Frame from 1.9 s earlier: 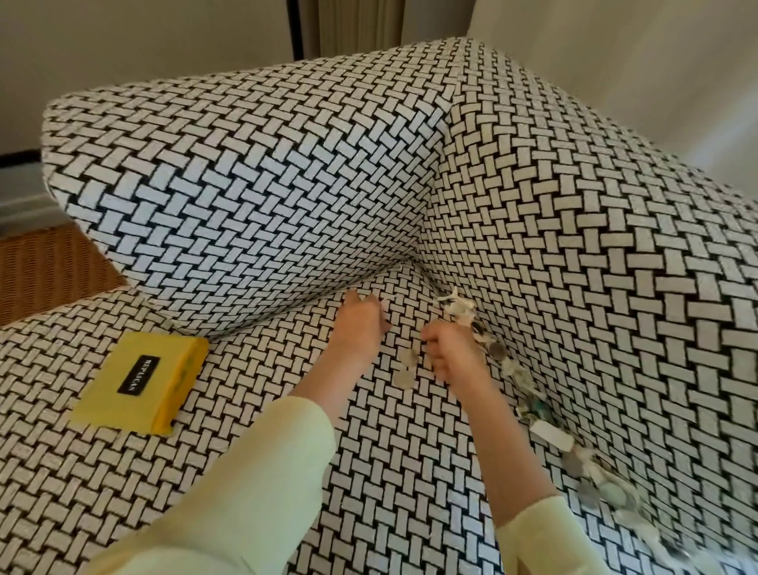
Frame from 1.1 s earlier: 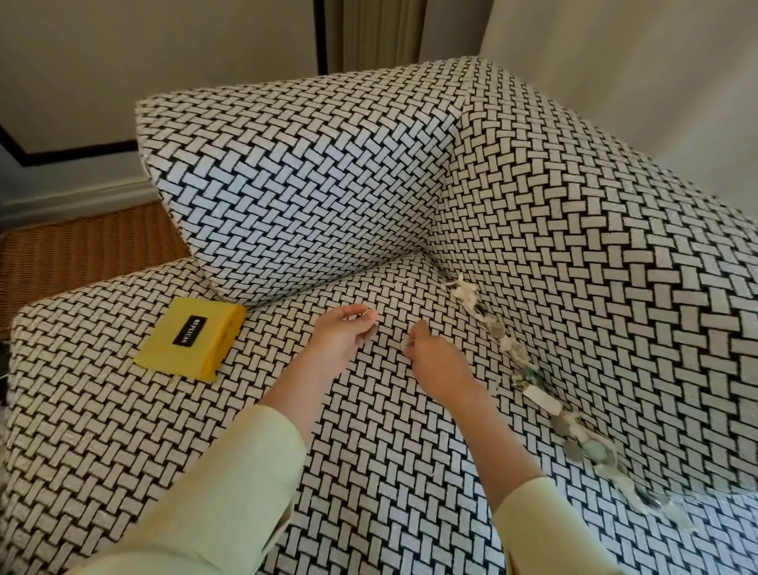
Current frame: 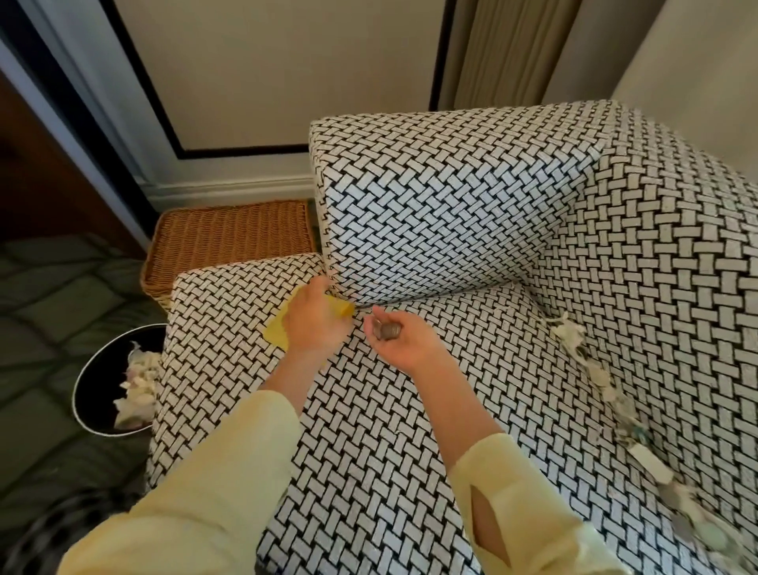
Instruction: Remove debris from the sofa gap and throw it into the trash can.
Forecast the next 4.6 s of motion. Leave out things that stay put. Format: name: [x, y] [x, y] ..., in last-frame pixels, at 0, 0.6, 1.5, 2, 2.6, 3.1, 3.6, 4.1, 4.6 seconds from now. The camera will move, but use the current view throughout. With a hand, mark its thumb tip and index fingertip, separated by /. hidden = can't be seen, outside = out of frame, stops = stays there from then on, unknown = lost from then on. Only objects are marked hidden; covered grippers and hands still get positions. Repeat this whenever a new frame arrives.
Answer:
yellow pouch with black label: [296, 320] [327, 297] [345, 294] stops
small handful of silver coins: [387, 330] [352, 290] hidden hidden hidden hidden hidden hidden hidden
white tissue scraps: [570, 336] [570, 336] [570, 336] [570, 336] [570, 336] [560, 327] [550, 317] [505, 327] [506, 325]
left hand: [352, 308]/[329, 283] [309, 290]/[317, 314] [428, 270]/[426, 268] [470, 298]/[467, 289] [464, 303]/[471, 298] [493, 324]/[503, 320] [508, 301]/[521, 315] [500, 318]/[520, 316] [513, 308]/[520, 319]
right hand: [381, 316]/[371, 312] [347, 271]/[342, 277] [456, 297]/[452, 288] [515, 295]/[503, 296] [534, 297]/[523, 291] [569, 333]/[556, 331] [548, 315]/[539, 307] [559, 312]/[544, 298] [528, 309]/[523, 309]

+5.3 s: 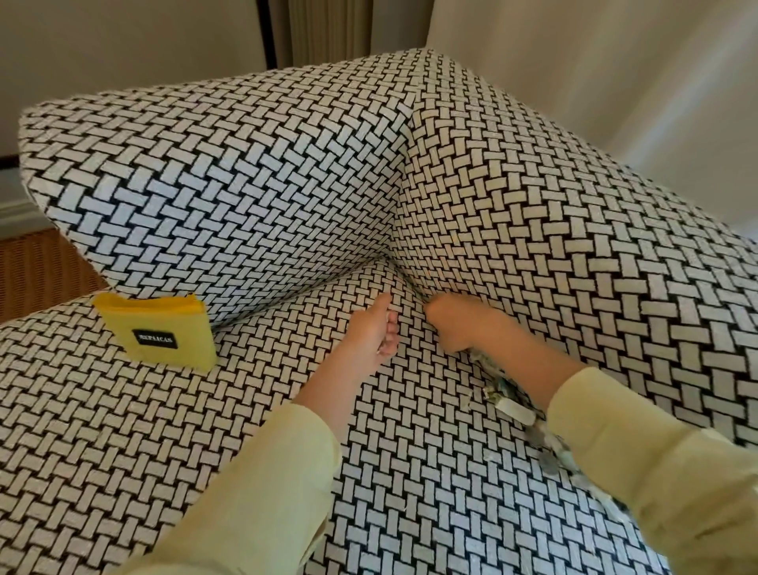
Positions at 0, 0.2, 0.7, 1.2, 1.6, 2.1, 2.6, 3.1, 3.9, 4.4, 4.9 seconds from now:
white tissue scraps: [404, 321] [414, 322] [438, 326] [417, 349] [410, 333] [405, 357] [407, 298] [388, 334] [385, 306] [309, 305] [207, 333]
left hand: [390, 294]/[394, 318] [388, 301]/[390, 322] [387, 318]/[389, 334] [388, 321]/[389, 337] [380, 317]/[381, 329] [369, 328]/[377, 320] [383, 411]/[373, 380] [360, 379]/[356, 375] [314, 355]/[318, 336] [270, 314]/[288, 327] [89, 332]/[108, 334]
right hand: [444, 335]/[435, 323] [437, 320]/[429, 314] [435, 327]/[415, 317] [410, 350]/[407, 337] [401, 315]/[397, 310] [410, 378]/[405, 341] [405, 306]/[399, 292] [375, 348]/[390, 339] [360, 316]/[358, 299] [268, 297]/[263, 275] [82, 354]/[90, 360]

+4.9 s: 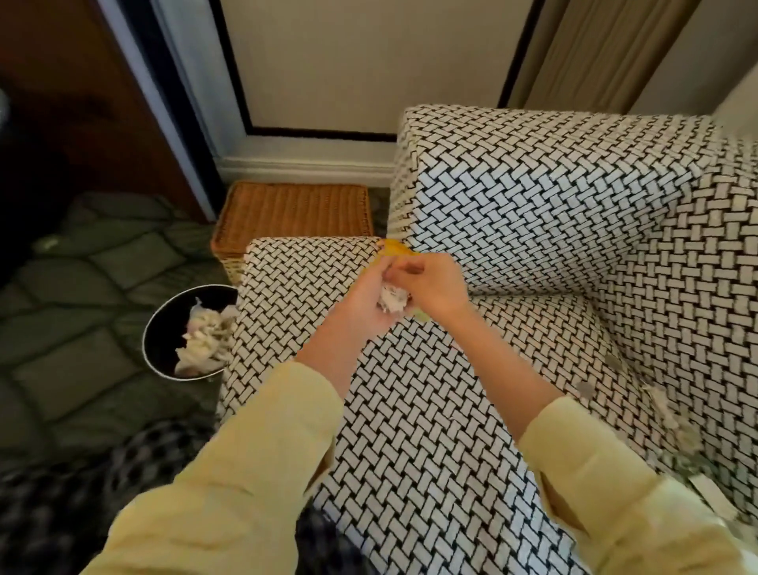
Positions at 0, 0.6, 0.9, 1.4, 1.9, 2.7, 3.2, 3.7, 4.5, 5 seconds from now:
white tissue scraps: [393, 298] [229, 298] [216, 320] [229, 341] [229, 341] hidden hidden hidden hidden hidden
pair of silver coins: [585, 389] hidden hidden hidden hidden hidden [631, 387] [650, 388] hidden hidden
left hand: [397, 259]/[413, 264] [173, 284]/[195, 279] [160, 296]/[172, 295] [160, 303]/[174, 298] [205, 261]/[221, 256] [553, 341]/[565, 339] [603, 344]/[602, 341] [615, 361]/[618, 356] [662, 404]/[642, 369] [654, 393]/[644, 367]
right hand: [387, 271]/[385, 278] [189, 287]/[181, 280] [170, 300]/[178, 305] [198, 304]/[202, 309] [246, 265]/[235, 266] [575, 386]/[581, 371] [611, 379]/[606, 372] [640, 383]/[632, 366] [667, 419]/[688, 414] [668, 417]/[691, 414]

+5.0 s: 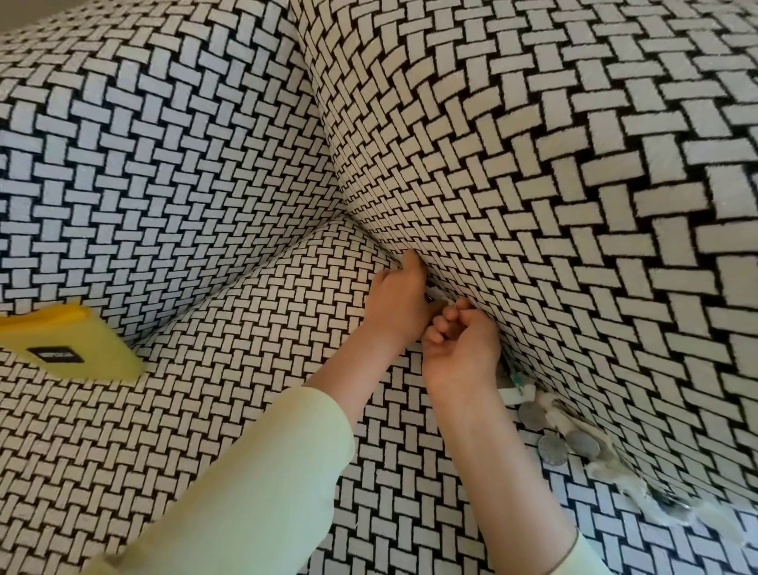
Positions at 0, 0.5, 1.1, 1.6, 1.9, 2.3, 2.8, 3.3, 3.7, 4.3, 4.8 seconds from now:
yellow pouch with black label: [66, 344] [66, 344] [66, 344] [66, 344] [84, 347] [85, 352] [75, 355] [58, 353] stops
pair of silver coins: hidden [439, 322] [343, 316] [89, 301] [18, 297] hidden hidden hidden hidden hidden hidden
bunch of candy wrappers and paper scraps: [513, 382] [513, 382] [513, 382] [513, 382] [513, 382] [513, 382] [513, 382] [513, 382] [513, 382] [513, 382] [493, 358]
left hand: [439, 289]/[419, 265] [394, 269]/[387, 261] [330, 280]/[317, 267] [0, 304]/[19, 288] [1, 320]/[26, 319] [43, 336]/[34, 326] [17, 344]/outside [203, 272]/[202, 259] [369, 301]/[378, 292] [458, 344]/[443, 291] [473, 319]/[428, 277]
right hand: [451, 314]/[458, 304] [432, 314]/[440, 293] [350, 296]/[313, 289] [62, 296]/[66, 277] [0, 304]/outside [11, 329]/[31, 323] [24, 323]/[40, 306] [256, 277]/[232, 262] [417, 333]/[394, 315] [473, 380]/[472, 343] [508, 361]/[481, 350]

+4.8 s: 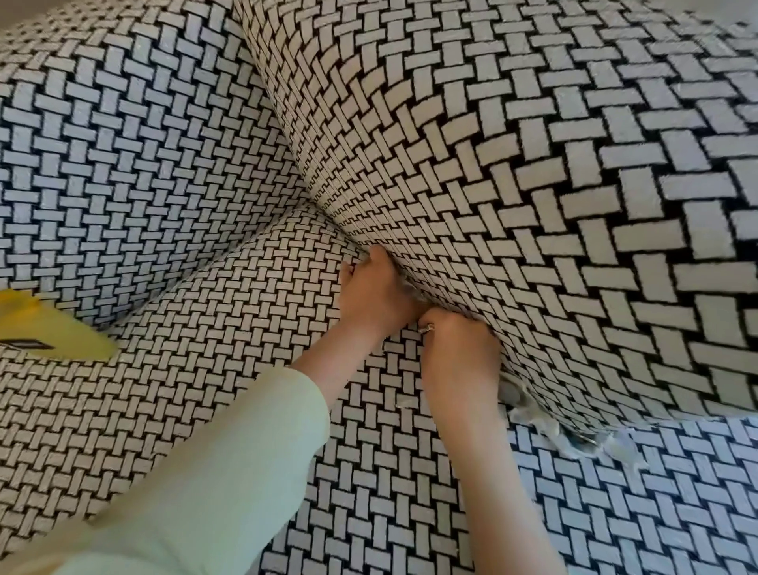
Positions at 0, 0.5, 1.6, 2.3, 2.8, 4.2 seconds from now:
bunch of candy wrappers and paper scraps: [424, 318] [417, 319] [352, 319] [370, 328] [328, 298] [335, 328]
left hand: [421, 292]/[381, 255] [406, 279]/[391, 255] [358, 319]/[330, 291] [402, 283]/[412, 278] [353, 270]/[336, 259] [358, 286]/[359, 291]
right hand: [445, 325]/[425, 317] [430, 315]/[411, 306] [378, 333]/[363, 304] [365, 310]/[388, 253] [388, 324]/[392, 304] [387, 337]/[376, 331]

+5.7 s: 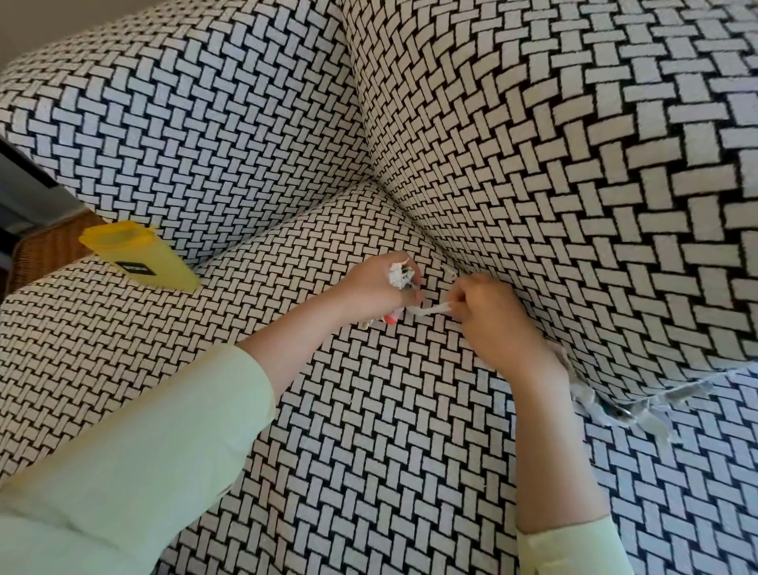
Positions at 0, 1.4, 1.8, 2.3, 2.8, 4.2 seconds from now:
bunch of candy wrappers and paper scraps: [403, 288] [334, 271] [148, 267] outside outside outside
left hand: [424, 295]/[420, 286] [334, 238]/[348, 243] [142, 234]/[142, 237] outside outside outside
right hand: [448, 297]/[444, 300] [333, 260]/[321, 256] [158, 238]/[147, 236] outside outside outside

